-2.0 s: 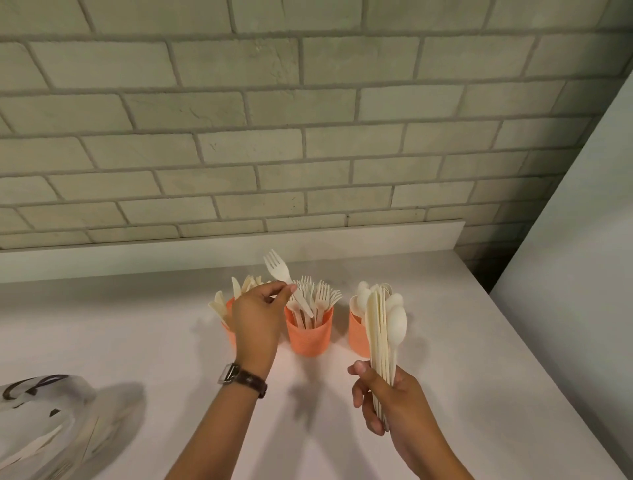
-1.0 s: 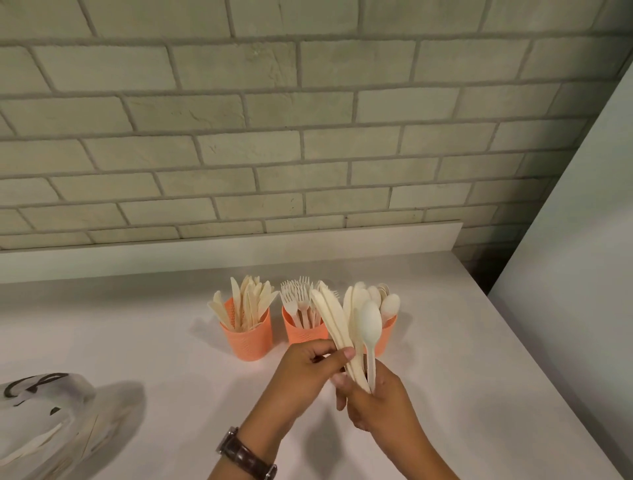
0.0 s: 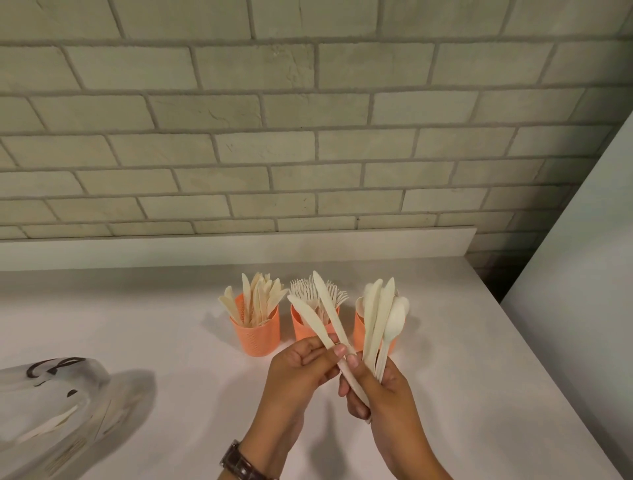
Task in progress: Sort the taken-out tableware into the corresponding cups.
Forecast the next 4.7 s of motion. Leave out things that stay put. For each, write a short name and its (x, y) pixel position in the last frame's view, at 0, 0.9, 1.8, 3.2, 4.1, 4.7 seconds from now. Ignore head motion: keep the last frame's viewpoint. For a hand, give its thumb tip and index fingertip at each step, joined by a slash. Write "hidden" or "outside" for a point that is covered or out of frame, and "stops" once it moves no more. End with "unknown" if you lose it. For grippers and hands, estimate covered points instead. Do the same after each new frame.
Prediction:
translucent plastic bag: (53, 416) (53, 416) (53, 416) (53, 416) (53, 416) outside
bunch of plastic knives: (348, 338) (339, 353) (303, 339) (249, 306) hidden hidden
white plastic spoon: (388, 338) (366, 346) (355, 359) (415, 292) hidden hidden
left hand: (346, 347)/(349, 342) (344, 350)/(353, 350) (316, 337)/(322, 339) (307, 355)/(312, 365) (94, 393)/(99, 386) outside
right hand: (350, 356)/(343, 368) (354, 351)/(327, 388) (343, 357)/(318, 366) (407, 305)/(407, 295) (262, 379)/(257, 379) outside

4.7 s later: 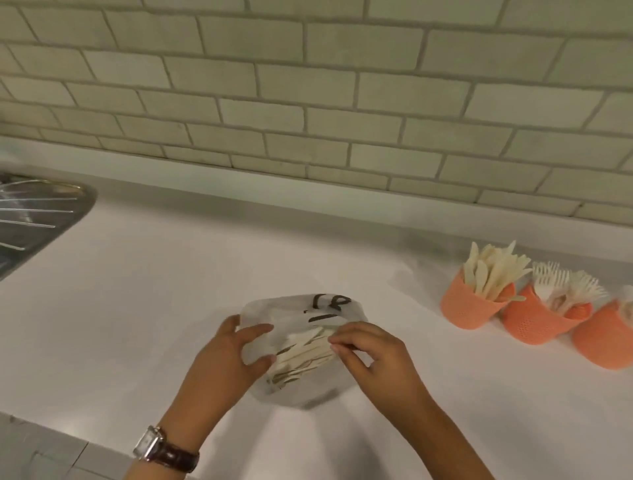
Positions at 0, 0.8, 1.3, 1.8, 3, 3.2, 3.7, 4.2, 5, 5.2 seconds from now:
translucent plastic bag: (302, 348) (316, 350) (318, 347) (319, 344) (299, 344) stops
bundle of mixed plastic cutlery: (302, 356) (295, 365) (297, 361) (294, 359) (435, 240) (449, 245) (576, 285) outside outside outside
nested white plastic spoons: hidden hidden hidden hidden (421, 228) (430, 235) (544, 261) outside outside outside
cream plastic knife: hidden hidden hidden hidden hidden hidden (596, 277) outside outside outside
left hand: (275, 354)/(275, 319) (264, 381)/(261, 309) (267, 380)/(263, 311) (271, 372)/(262, 299) (382, 269)/(397, 256) (407, 269)/(408, 268) (458, 287)/(479, 280) outside outside outside
right hand: (334, 344)/(325, 342) (327, 353)/(311, 341) (324, 350)/(317, 343) (314, 332)/(307, 330) (379, 244)/(382, 251) (384, 269)/(391, 267) (517, 303)/(504, 318) outside outside outside

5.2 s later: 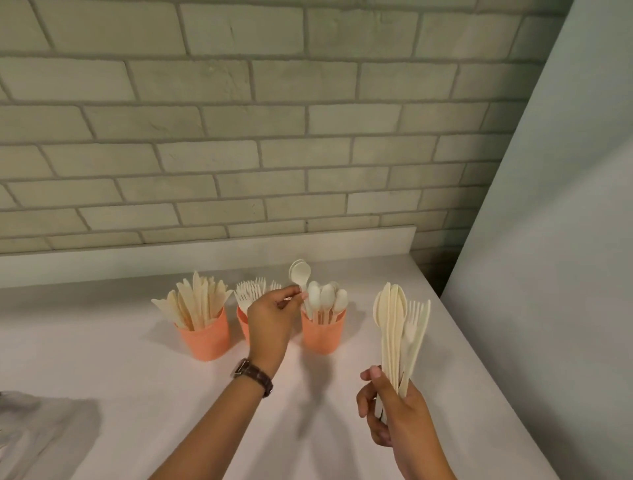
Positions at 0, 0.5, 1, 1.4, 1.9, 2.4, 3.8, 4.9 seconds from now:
bundle of mixed plastic cutlery: (396, 346) (387, 342) (325, 333) (306, 333) (326, 326) (321, 330) (328, 336) (374, 353)
nested white plastic spoons: (303, 289) (328, 314) hidden hidden hidden hidden hidden hidden
cream plastic knife: hidden hidden hidden (291, 337) (163, 286) hidden hidden hidden
cream plastic knife: hidden hidden hidden hidden (320, 322) (307, 328) (220, 300) (220, 300)
pair of white plastic spoons: hidden hidden hidden hidden (321, 313) (315, 318) (314, 330) (307, 321)
white plastic fork: hidden hidden hidden hidden hidden (335, 319) (338, 331) (368, 350)
cream plastic knife: (415, 348) (407, 341) (342, 334) (326, 324) (344, 319) (342, 322) (352, 331) (382, 347)
left hand: (304, 295)/(302, 288) (311, 315)/(311, 303) (326, 346)/(314, 335) (293, 341)/(300, 329) (174, 295)/(173, 285) (199, 315)/(194, 305) (220, 321)/(222, 317) (317, 322)/(324, 332)
right hand: (371, 367)/(359, 382) (371, 356)/(345, 372) (295, 372)/(305, 367) (299, 339)/(287, 369) (313, 341)/(308, 364) (301, 350)/(303, 367) (311, 355)/(307, 380) (349, 363)/(329, 386)

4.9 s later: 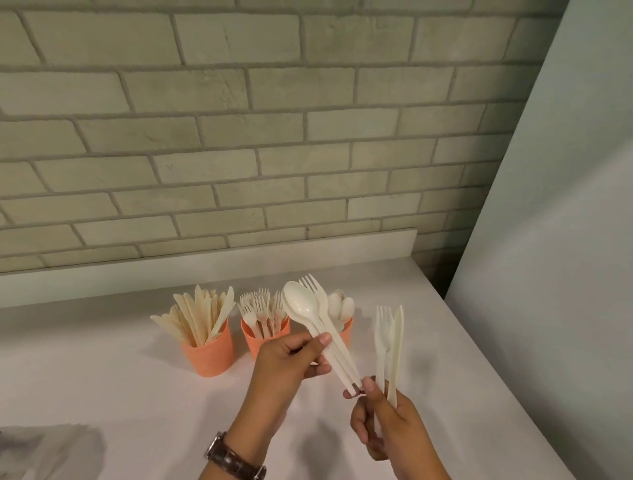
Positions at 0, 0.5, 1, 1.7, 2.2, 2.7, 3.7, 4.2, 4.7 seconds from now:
bundle of mixed plastic cutlery: (388, 364) (416, 364) (455, 360) (433, 365) (357, 360) (368, 361) hidden hidden hidden
pair of white plastic spoons: (318, 335) (377, 356) (314, 292) (318, 314) hidden hidden hidden hidden hidden
white plastic fork: (330, 329) (394, 356) (434, 354) (411, 361) (314, 365) (262, 314) hidden hidden hidden
white plastic fork: (382, 361) (418, 362) (458, 360) (434, 363) (351, 363) (359, 366) (244, 298) (266, 315) hidden
cream plastic knife: (396, 358) (437, 361) (478, 361) (453, 361) (365, 357) (378, 357) (368, 356) (362, 372) (316, 365)
left hand: (329, 335)/(337, 346) (385, 363)/(386, 375) (323, 296)/(326, 307) (324, 329)/(322, 316) (312, 362)/(313, 357) (265, 325)/(263, 317) (248, 302)/(247, 301) (257, 331)/(252, 321) (187, 409)/(199, 410)
right hand: (362, 376)/(343, 401) (387, 377)/(378, 385) (426, 367)/(411, 371) (405, 378)/(393, 383) (337, 378)/(322, 397) (360, 382)/(356, 383) (367, 367)/(362, 383) (376, 379)/(358, 376) (312, 352)/(319, 371)

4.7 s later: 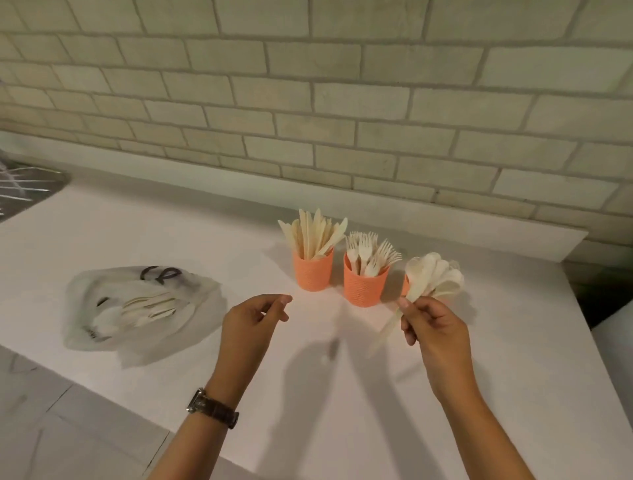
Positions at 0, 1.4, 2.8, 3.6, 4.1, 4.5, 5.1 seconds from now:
translucent plastic bag: (141, 312) (90, 285) (141, 289) (154, 285) (171, 271) stops
bundle of plastic spoons and forks: (146, 309) (146, 309) (156, 302) (114, 252) (159, 234) (146, 227) (221, 264)
cream plastic knife: hidden hidden hidden hidden (159, 229) (146, 211) (225, 241)
small bunch of white plastic forks: hidden hidden hidden hidden hidden (112, 215) (198, 242)
left hand: (284, 296)/(292, 301) (88, 289)/(115, 259) (99, 271)/(126, 238) (84, 278)/(114, 237) (102, 242)/(110, 224) (156, 234)/(169, 223) (224, 246)/(234, 247)
right hand: (400, 299)/(402, 319) (122, 303)/(118, 302) (149, 301)/(155, 287) (98, 265)/(101, 267) (141, 228)/(158, 225) (124, 233)/(131, 223) (199, 254)/(208, 259)

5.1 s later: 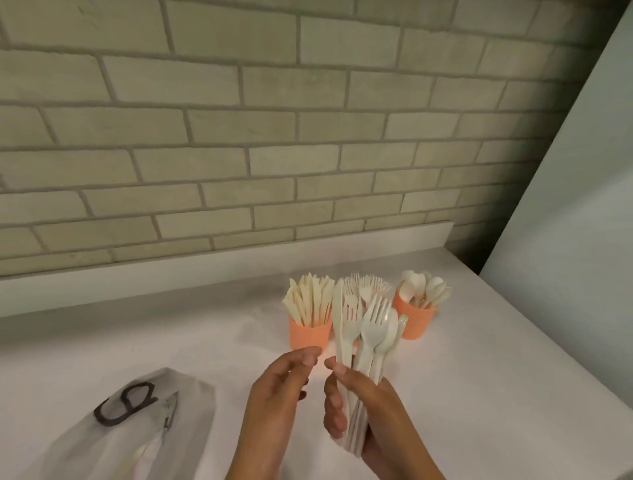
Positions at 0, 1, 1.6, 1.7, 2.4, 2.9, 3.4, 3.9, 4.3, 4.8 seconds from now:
bundle of plastic spoons and forks: (368, 368) (468, 323) (483, 312) (482, 313) (497, 320) (502, 324) (497, 325) (483, 328) (464, 334) (448, 334)
cream plastic knife: (339, 341) (319, 305) hidden hidden hidden hidden hidden hidden hidden hidden
small bunch of white plastic forks: (364, 356) (480, 311) (496, 298) (494, 299) (475, 291) (390, 278) (400, 289) stops
left hand: (306, 350)/(322, 346) (320, 309)/(317, 309) (458, 316)/(462, 314) (465, 318)/(466, 315) (454, 303)/(459, 310) (375, 288)/(382, 289) (386, 303)/(376, 292) (513, 326)/(476, 315) (457, 319)/(465, 319) (480, 313)/(477, 298)
right hand: (325, 373)/(318, 374) (450, 334)/(444, 347) (473, 333)/(440, 333) (479, 343)/(437, 331) (480, 330)/(471, 342) (472, 327)/(489, 344) (475, 341)/(475, 336) (457, 347)/(459, 334) (469, 352)/(440, 328) (442, 350)/(431, 321)

